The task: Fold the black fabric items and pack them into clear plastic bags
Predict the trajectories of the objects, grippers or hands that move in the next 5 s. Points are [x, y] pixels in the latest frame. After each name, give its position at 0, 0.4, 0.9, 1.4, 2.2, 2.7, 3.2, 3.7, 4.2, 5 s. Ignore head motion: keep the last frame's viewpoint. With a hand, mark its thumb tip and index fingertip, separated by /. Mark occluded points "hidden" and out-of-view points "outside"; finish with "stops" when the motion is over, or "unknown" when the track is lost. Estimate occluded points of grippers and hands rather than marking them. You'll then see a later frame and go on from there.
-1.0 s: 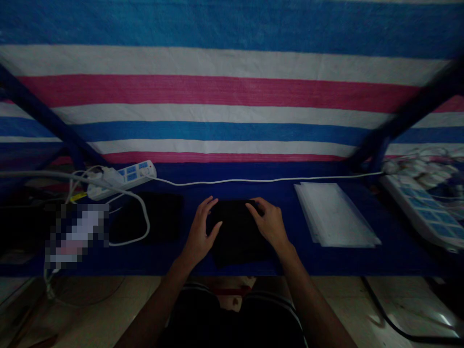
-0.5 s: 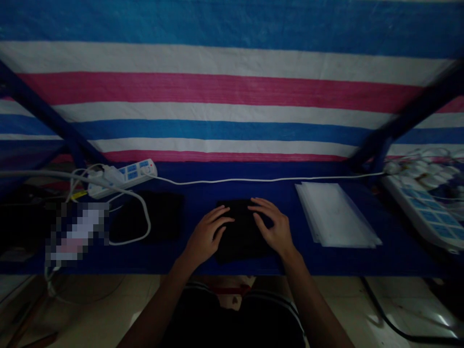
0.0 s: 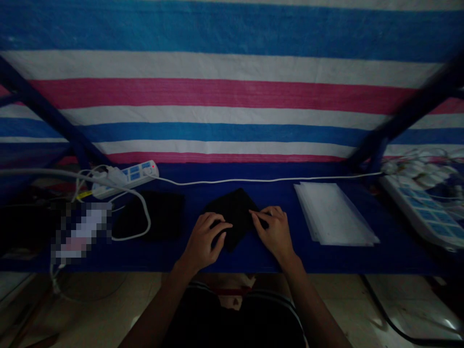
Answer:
black fabric balaclava: [235, 217] [242, 219] [239, 221] [240, 221] [243, 231] [235, 238] [239, 235] [239, 234] [239, 231] [244, 219]
left hand: [224, 233]/[233, 226] [224, 234]/[234, 224] [226, 226]/[228, 226] [234, 240]/[235, 223] [224, 228]/[232, 224] [211, 217]/[217, 217] [223, 223]/[212, 198] [221, 222]/[225, 210] [206, 215]/[212, 205] [209, 221]/[217, 218]
right hand: [253, 214]/[249, 212] [256, 231]/[258, 232] [250, 242]/[252, 230] [253, 235]/[252, 230] [264, 227]/[261, 228] [256, 237]/[252, 233] [268, 217]/[267, 213] [257, 227]/[253, 221] [261, 221]/[261, 209] [257, 228]/[255, 221]

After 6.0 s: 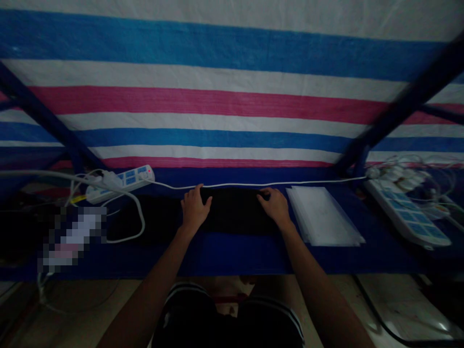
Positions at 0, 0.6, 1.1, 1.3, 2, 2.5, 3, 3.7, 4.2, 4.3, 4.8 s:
black fabric balaclava: [234, 211] [232, 212] [234, 238] [236, 239] [234, 228] [231, 226] [233, 226] stops
left hand: [208, 197]/[203, 186] [203, 217]/[204, 205] [217, 239]/[222, 241] [219, 215]/[225, 211] [218, 184]/[220, 173] [224, 234]/[227, 213] [229, 234]/[228, 212] [228, 230]/[230, 209] unknown
right hand: [258, 193]/[260, 192] [270, 222]/[267, 205] [264, 269]/[261, 252] [259, 225]/[256, 221] [249, 177]/[248, 175] [233, 236]/[237, 211] [241, 232]/[244, 210] [245, 228]/[256, 204] [255, 230]/[267, 205] [259, 230]/[270, 206] [255, 226]/[261, 203]

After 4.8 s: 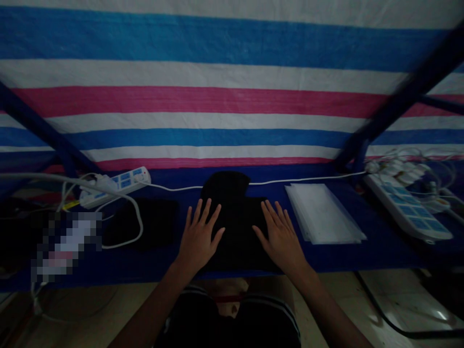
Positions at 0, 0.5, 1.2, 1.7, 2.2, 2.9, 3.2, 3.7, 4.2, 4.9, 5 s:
left hand: [223, 228]/[223, 206] [227, 244]/[229, 220] [210, 252]/[220, 231] [201, 257]/[209, 234] [203, 258]/[211, 235] [206, 256]/[211, 236] [206, 254]/[209, 234] [204, 253]/[209, 234] [205, 253]/[210, 235] [203, 258]/[210, 238] [203, 258]/[210, 238]
right hand: [255, 225]/[261, 202] [242, 240]/[249, 212] [265, 238]/[266, 218] [266, 246]/[260, 235] [269, 244]/[264, 239] [273, 236]/[269, 236] [271, 233]/[267, 234] [268, 232]/[266, 233] [271, 231]/[267, 234] [271, 237]/[267, 239] [272, 237]/[267, 239]

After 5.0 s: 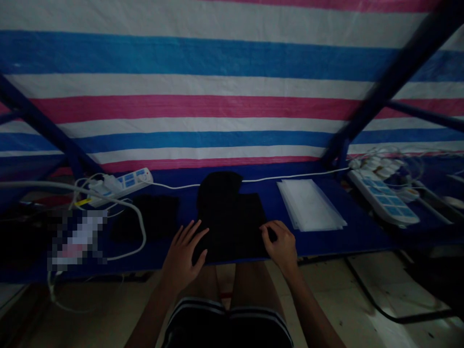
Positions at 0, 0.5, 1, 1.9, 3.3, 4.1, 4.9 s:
black fabric balaclava: [230, 221] [230, 221] [230, 221] [230, 221] [230, 221] [226, 235] [225, 226]
left hand: [203, 248]/[209, 230] [202, 248]/[209, 230] [201, 251]/[212, 239] [224, 221]/[225, 204] [201, 270]/[209, 245] [194, 273]/[200, 260] [198, 232]/[203, 239]
right hand: [264, 227]/[261, 230] [265, 231]/[262, 233] [254, 241]/[249, 227] [232, 220]/[237, 199] [252, 234]/[248, 224] [269, 263]/[252, 245] [258, 241]/[250, 236]

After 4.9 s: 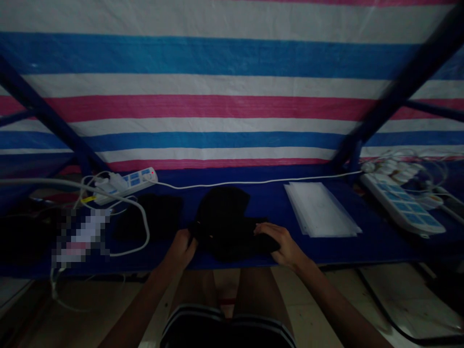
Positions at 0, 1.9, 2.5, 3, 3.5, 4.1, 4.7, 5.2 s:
black fabric balaclava: [229, 228] [229, 213] [231, 211] [226, 210] stops
right hand: [264, 245]/[255, 239] [262, 210]/[257, 193] [259, 215]/[261, 191] [259, 216]/[250, 200] [257, 213]/[252, 201] [261, 211]/[256, 200] [230, 205]/[229, 191] [230, 208]/[236, 190]

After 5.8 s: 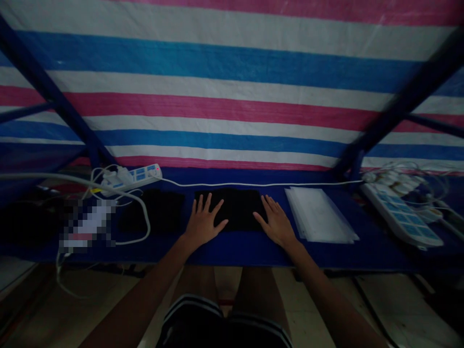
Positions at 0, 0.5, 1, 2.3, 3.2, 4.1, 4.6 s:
black fabric balaclava: [231, 210] [228, 214] [235, 234] [233, 235] [231, 236] [229, 226] [229, 227]
left hand: [224, 220]/[223, 200] [258, 252]/[254, 227] [209, 265]/[228, 260] [207, 261]/[222, 252] [214, 246]/[215, 244] [217, 219]/[213, 220] [210, 219]/[204, 213]
right hand: [255, 211]/[261, 195] [271, 206]/[270, 198] [275, 206]/[272, 202] [249, 281]/[240, 237] [255, 267]/[244, 252] [247, 222]/[252, 230] [249, 222]/[253, 225]

